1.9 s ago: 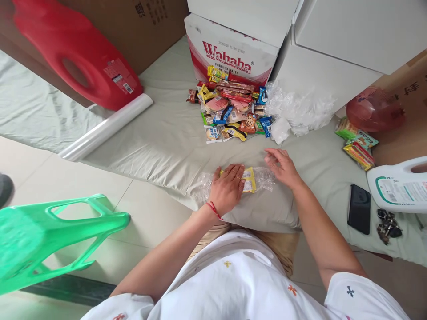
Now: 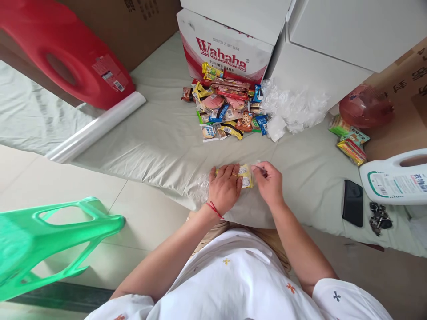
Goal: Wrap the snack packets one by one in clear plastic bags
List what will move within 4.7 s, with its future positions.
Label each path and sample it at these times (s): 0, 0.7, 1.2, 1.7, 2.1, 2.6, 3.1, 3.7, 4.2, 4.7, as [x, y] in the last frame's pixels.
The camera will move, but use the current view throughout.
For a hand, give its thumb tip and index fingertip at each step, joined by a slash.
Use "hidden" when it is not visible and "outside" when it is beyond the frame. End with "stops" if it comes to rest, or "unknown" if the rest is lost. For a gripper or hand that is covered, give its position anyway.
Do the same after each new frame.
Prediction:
yellow snack packet: [244, 176] [240, 175] [238, 171] [224, 180] [229, 177] [240, 171] [244, 175] [248, 172] [241, 179] [247, 193]
clear plastic wrap: [243, 177] [238, 177] [234, 174] [217, 182] [225, 177] [236, 172] [239, 176] [243, 173] [236, 179] [241, 192]
left hand: [241, 177]/[240, 165] [232, 175]/[241, 172] [227, 178]/[230, 165] [207, 185]/[203, 185] [228, 172]/[216, 177] [231, 175]/[236, 169] [234, 179]/[236, 170] [246, 184]/[238, 167] [239, 189]/[244, 174] [250, 201]/[242, 194]
right hand: [252, 167]/[251, 170] [222, 205]/[225, 184] [227, 190]/[226, 170] [223, 192]/[224, 173] [223, 192]/[225, 171] [233, 189]/[231, 170] [244, 183]/[237, 178] [251, 184]/[253, 165] [243, 195]/[238, 174] [244, 201]/[240, 190]

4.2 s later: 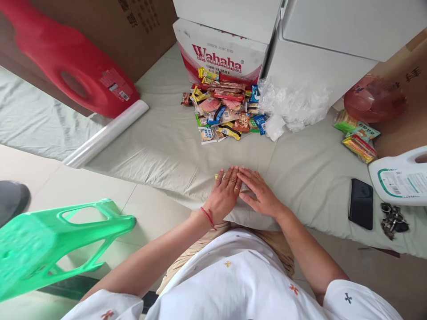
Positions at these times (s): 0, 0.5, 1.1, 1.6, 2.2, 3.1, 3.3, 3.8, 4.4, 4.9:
yellow snack packet: [234, 180] [238, 193] [265, 190] [370, 135] [374, 140] stops
clear plastic wrap: [234, 180] [237, 192] [262, 193] [370, 136] hidden hidden hidden hidden hidden hidden
clear plastic sheet: [274, 127] [274, 127] [274, 127] [274, 127] [274, 125] [245, 182] [247, 181] [257, 178] [253, 174] [256, 174]
left hand: [237, 189]/[243, 174] [245, 202]/[238, 195] [254, 187]/[246, 180] [207, 178]/[206, 176] [209, 180]/[214, 180] [248, 192]/[242, 194] [241, 186]/[236, 190] [246, 186]/[242, 195] [255, 194]/[254, 193] [260, 201]/[255, 196]
right hand: [240, 195]/[235, 174] [240, 202]/[237, 191] [263, 195]/[262, 189] [374, 131]/[359, 142] [274, 136]/[275, 134] [250, 193]/[253, 178] [258, 185]/[259, 186] [262, 191]/[265, 192] [255, 192]/[253, 191] [260, 185]/[260, 191]

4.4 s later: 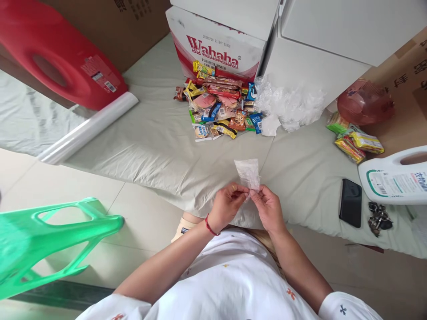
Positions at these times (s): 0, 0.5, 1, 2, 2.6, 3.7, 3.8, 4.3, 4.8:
clear plastic sheet: [248, 174] [251, 174] [250, 177] [236, 185] [238, 182] [241, 187] [241, 187] [246, 182] [238, 185]
left hand: [250, 194]/[249, 193] [255, 201]/[250, 196] [229, 181]/[226, 183] [214, 176]/[206, 173] [248, 194]/[248, 200] [226, 183]/[222, 180] [221, 179]/[220, 179] [229, 194]/[236, 182] [236, 189]/[235, 190]
right hand: [250, 192]/[249, 191] [256, 185]/[255, 191] [254, 189]/[256, 192] [264, 183]/[262, 185] [260, 188]/[261, 191] [266, 183]/[266, 184] [266, 183]/[266, 184] [269, 180]/[270, 183] [267, 186]/[271, 179]

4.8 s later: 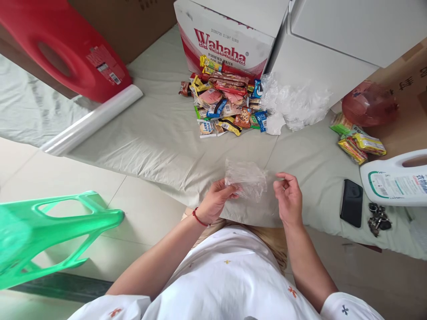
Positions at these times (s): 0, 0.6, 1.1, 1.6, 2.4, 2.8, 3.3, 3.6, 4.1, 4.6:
clear plastic sheet: [246, 180] [248, 194] [243, 179] [249, 173] [258, 180] [253, 178] [258, 178] [259, 181] [260, 185] [254, 191]
left hand: [242, 185]/[240, 187] [236, 179]/[225, 177] [206, 165]/[208, 161] [250, 194]/[252, 185] [258, 183]/[254, 188] [261, 194]/[260, 194] [262, 194]/[260, 185] [260, 193]/[257, 189] [252, 184]/[251, 186] [235, 174]/[230, 173]
right hand: [273, 183]/[275, 177] [277, 177]/[277, 180] [276, 164]/[279, 167] [302, 166]/[304, 168] [261, 189]/[260, 185] [264, 188]/[261, 189] [265, 189]/[263, 188] [270, 188]/[266, 189] [271, 187]/[268, 189] [283, 186]/[282, 191]

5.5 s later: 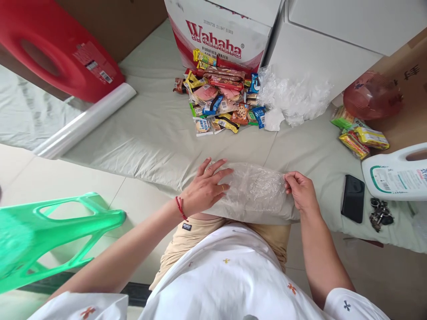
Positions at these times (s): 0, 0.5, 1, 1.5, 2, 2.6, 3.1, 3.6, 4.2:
clear plastic sheet: [254, 188] [242, 186] [243, 180] [240, 180] [249, 178] [250, 178] [256, 185] [253, 184] [239, 171]
left hand: [225, 193]/[231, 192] [217, 159]/[217, 161] [224, 140]/[221, 139] [225, 167]/[229, 159] [222, 173]/[226, 155] [231, 168]/[234, 165] [233, 159]/[235, 163] [239, 150]/[238, 153] unknown
right hand: [284, 174]/[284, 179] [284, 178]/[284, 182] [273, 183]/[282, 165] [260, 172]/[259, 173] [297, 145]/[297, 144] [203, 210]/[202, 194] [206, 210]/[202, 192] [207, 208]/[203, 192] [206, 213]/[198, 196]

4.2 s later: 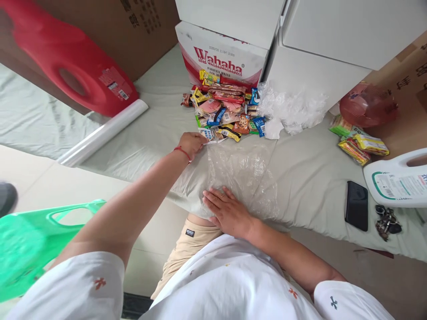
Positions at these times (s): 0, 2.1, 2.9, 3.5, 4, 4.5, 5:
clear plastic sheet: [242, 178] [238, 180] [242, 177] [247, 197] [243, 193] [245, 189] [233, 168]
right hand: [209, 219]/[201, 202] [204, 219]/[198, 210] [202, 217]/[198, 210] [202, 216]/[197, 204] [205, 215]/[201, 209] [207, 216]/[202, 208] [207, 206]/[200, 196]

